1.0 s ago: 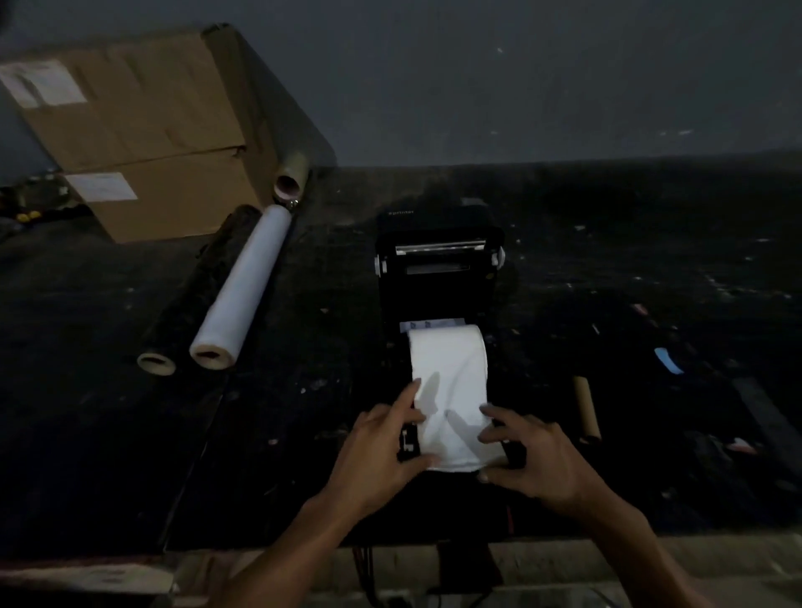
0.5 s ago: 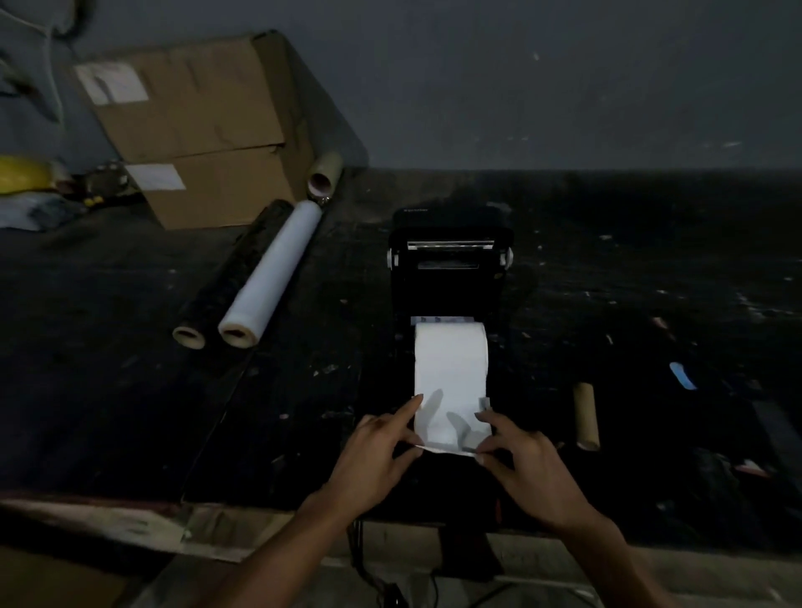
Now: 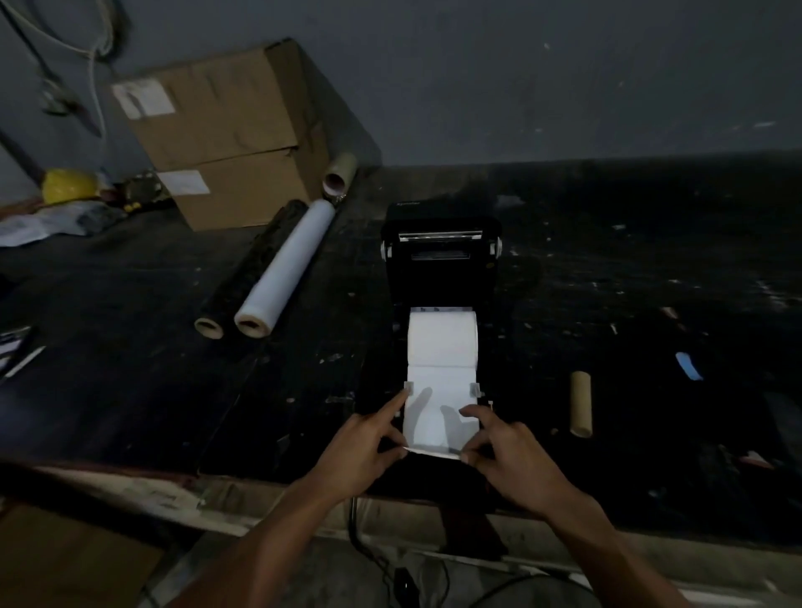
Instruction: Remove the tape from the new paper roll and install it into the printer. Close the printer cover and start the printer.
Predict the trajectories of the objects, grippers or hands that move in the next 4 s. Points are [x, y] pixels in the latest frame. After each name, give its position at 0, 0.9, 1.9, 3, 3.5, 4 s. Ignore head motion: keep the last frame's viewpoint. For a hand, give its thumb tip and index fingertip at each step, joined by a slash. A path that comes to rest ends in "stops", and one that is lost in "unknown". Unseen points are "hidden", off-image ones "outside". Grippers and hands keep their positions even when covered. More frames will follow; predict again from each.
white label paper roll: [442, 374] [417, 462] stops
black printer cover: [441, 248] [441, 248] [437, 341] [436, 353] stops
left hand: [408, 450]/[408, 383] [392, 181]/[384, 179] [398, 399]/[381, 311] [418, 394]/[383, 336] [418, 395]/[390, 335] [417, 394]/[389, 339]
right hand: [464, 454]/[453, 407] [487, 198]/[510, 190] [455, 387]/[516, 325] [446, 398]/[511, 350] stops

